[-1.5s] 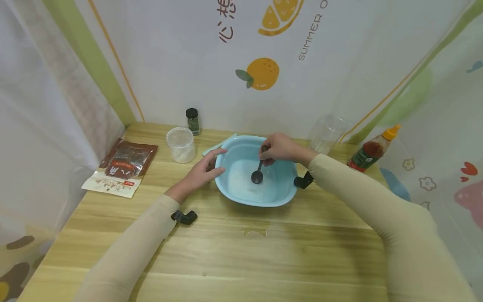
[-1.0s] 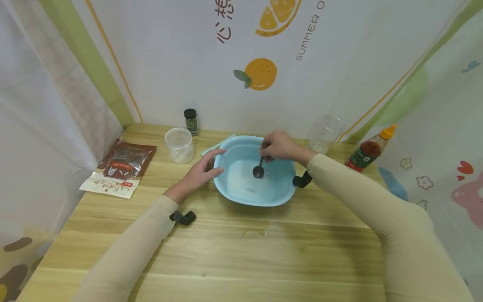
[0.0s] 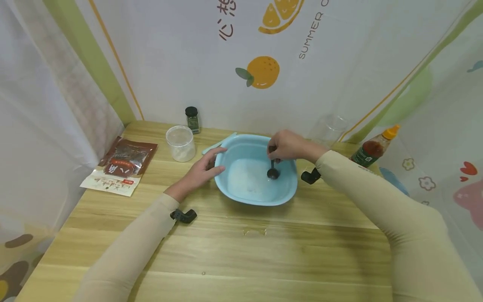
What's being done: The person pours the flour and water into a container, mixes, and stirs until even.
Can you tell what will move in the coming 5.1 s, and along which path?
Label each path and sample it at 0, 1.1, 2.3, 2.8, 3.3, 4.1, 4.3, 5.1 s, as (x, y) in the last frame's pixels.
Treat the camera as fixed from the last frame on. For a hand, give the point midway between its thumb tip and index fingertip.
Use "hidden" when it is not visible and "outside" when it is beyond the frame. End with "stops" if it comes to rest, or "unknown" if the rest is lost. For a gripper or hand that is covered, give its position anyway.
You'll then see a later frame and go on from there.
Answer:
dark brown spoon: (272, 165) (259, 166) (268, 177) (262, 174) (261, 168) (251, 173) (256, 167) (247, 176)
right hand: (269, 159) (260, 157) (262, 168) (258, 164) (258, 158) (252, 162) (256, 158) (247, 165)

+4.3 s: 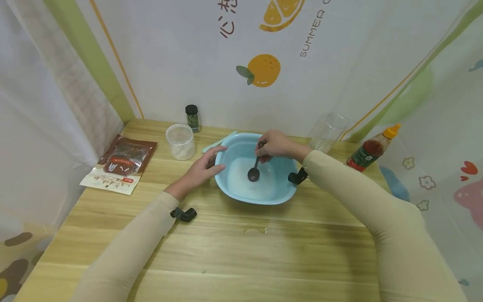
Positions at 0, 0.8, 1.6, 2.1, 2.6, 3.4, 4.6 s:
dark brown spoon: (256, 166) (247, 175) (252, 165) (238, 168) (261, 162) (244, 168) (258, 167)
right hand: (256, 156) (247, 164) (252, 156) (240, 157) (260, 152) (246, 157) (257, 155)

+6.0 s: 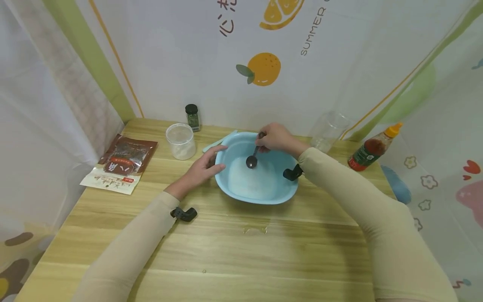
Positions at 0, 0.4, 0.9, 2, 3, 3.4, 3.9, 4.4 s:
dark brown spoon: (254, 154) (251, 167) (244, 167) (269, 166) (269, 169) (259, 166) (257, 167) (251, 169)
right hand: (256, 145) (252, 155) (247, 156) (266, 156) (264, 158) (259, 156) (257, 156) (251, 158)

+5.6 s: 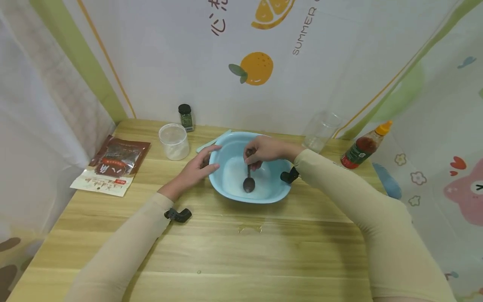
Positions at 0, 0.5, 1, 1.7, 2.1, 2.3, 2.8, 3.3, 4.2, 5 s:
dark brown spoon: (249, 174) (248, 180) (244, 156) (250, 172) (241, 157) (237, 161) (256, 166) (234, 166) (242, 174) (261, 170)
right hand: (247, 163) (244, 168) (245, 145) (247, 159) (242, 146) (239, 149) (253, 153) (236, 155) (242, 165) (257, 161)

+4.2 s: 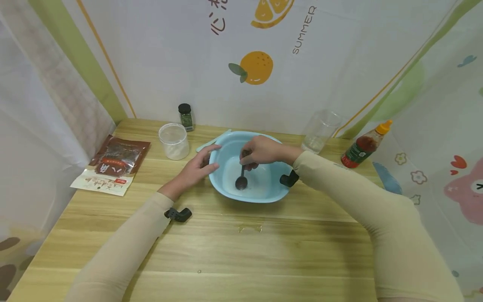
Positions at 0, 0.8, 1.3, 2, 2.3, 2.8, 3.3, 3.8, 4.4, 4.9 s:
dark brown spoon: (242, 174) (261, 169) (259, 172) (250, 151) (237, 166) (258, 161) (242, 155) (261, 165) (247, 175) (257, 155)
right hand: (242, 164) (257, 160) (255, 160) (248, 145) (239, 160) (258, 153) (243, 151) (258, 156) (248, 166) (257, 148)

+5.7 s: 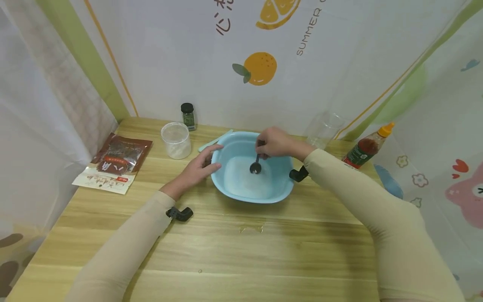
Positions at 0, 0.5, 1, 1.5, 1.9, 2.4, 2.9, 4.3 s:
dark brown spoon: (257, 159) (259, 159) (256, 156) (254, 157) (252, 156) (260, 168) (237, 156) (244, 170)
right hand: (256, 153) (258, 153) (256, 150) (255, 151) (254, 149) (258, 159) (238, 150) (246, 162)

